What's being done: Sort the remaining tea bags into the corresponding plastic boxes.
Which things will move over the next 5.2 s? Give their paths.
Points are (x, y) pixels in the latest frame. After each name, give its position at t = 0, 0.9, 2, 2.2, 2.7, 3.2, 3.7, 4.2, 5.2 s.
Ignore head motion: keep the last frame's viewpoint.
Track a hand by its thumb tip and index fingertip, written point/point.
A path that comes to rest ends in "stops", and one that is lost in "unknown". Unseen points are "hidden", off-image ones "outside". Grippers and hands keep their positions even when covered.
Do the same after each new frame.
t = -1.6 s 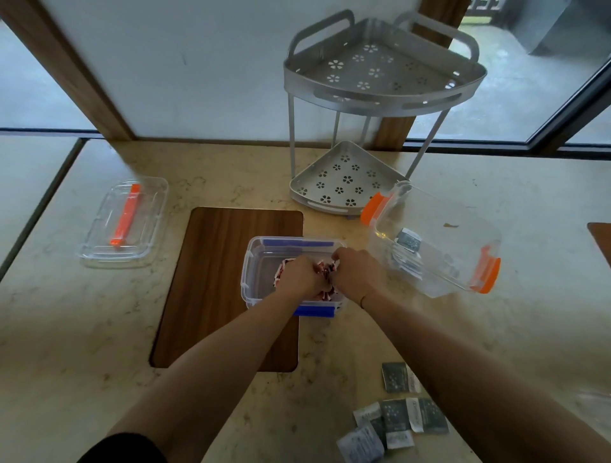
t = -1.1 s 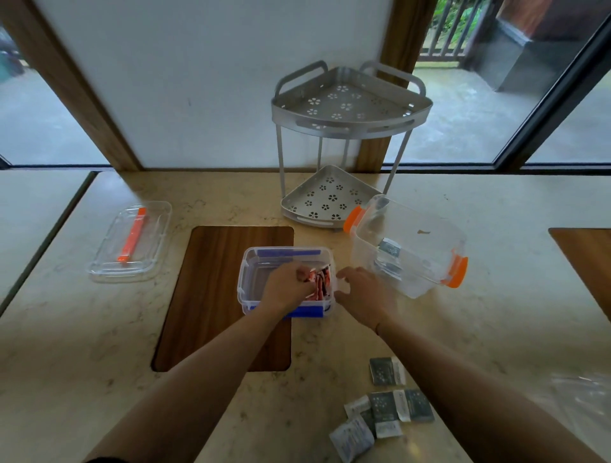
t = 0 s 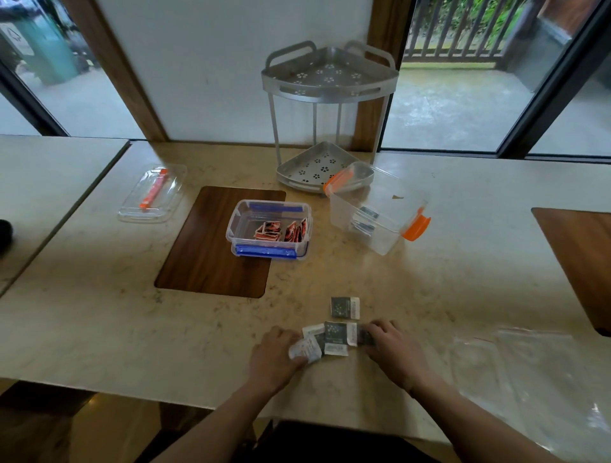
bunch of green and white tea bags: (317, 344) (326, 341) (330, 337) (317, 340) (325, 335) (329, 314) (339, 224) (373, 186) hidden
small bunch of green tea bags: (360, 334) (367, 317) (357, 310) (371, 312) (397, 314) (398, 306) (388, 237) (393, 192) hidden
left hand: (307, 355)/(300, 334) (324, 344)/(319, 335) (336, 333)/(329, 335) (322, 338)/(310, 333) (331, 333)/(318, 331) (335, 312)/(325, 302) (345, 225)/(337, 217) (379, 188)/(374, 182) (374, 214)/(375, 213)
right hand: (363, 340)/(358, 321) (367, 317)/(362, 300) (366, 311)/(362, 301) (381, 316)/(373, 303) (404, 318)/(403, 310) (403, 308)/(405, 299) (389, 237)/(394, 229) (397, 193)/(400, 184) (390, 215)/(388, 215)

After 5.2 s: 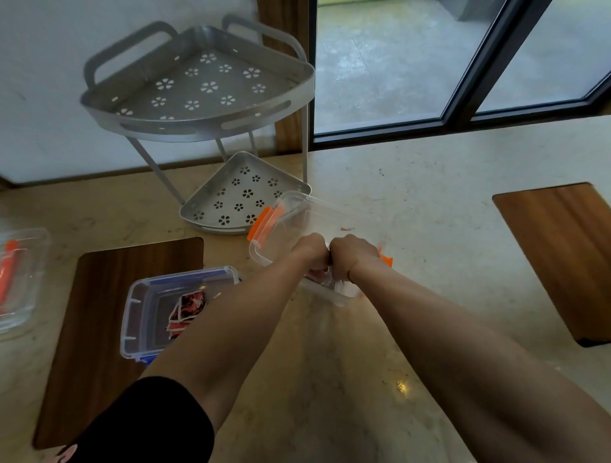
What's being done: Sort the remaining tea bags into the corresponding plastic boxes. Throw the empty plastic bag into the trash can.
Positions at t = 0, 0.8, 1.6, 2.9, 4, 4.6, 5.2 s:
large clear plastic bag: (534, 403) (534, 403) (534, 403) (535, 423) outside outside outside
left hand: (321, 259)/(321, 265) (326, 284)/(319, 252) (499, 418)/(488, 358) (459, 423)/(450, 398) (537, 438)/(542, 437) outside outside
right hand: (341, 267)/(338, 262) (353, 288)/(365, 257) outside outside/(601, 436) outside outside outside

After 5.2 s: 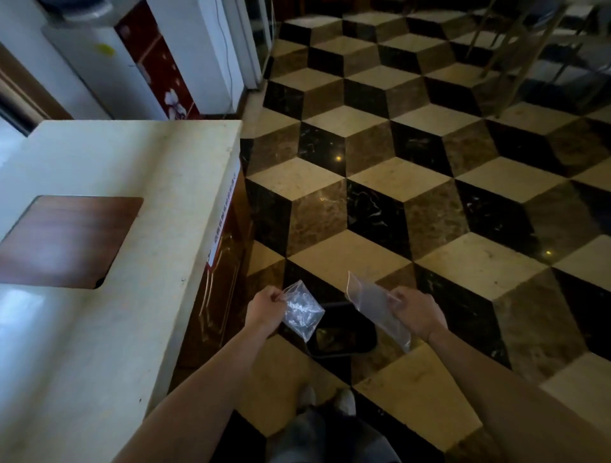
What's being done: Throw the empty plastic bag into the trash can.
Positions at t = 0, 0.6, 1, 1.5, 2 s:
small clear plastic bag: (302, 309) (324, 309) (324, 320) (332, 325) hidden
large clear plastic bag: (377, 307) (363, 309) (348, 320) hidden hidden
left hand: (283, 299)/(287, 298) (307, 309)/(309, 309) (316, 320)/(317, 321) (326, 328)/(327, 325) (326, 332)/(324, 329)
right hand: (393, 301)/(388, 304) (380, 308)/(374, 311) (360, 326)/(357, 322) (347, 334)/(345, 330) (343, 338)/(342, 335)

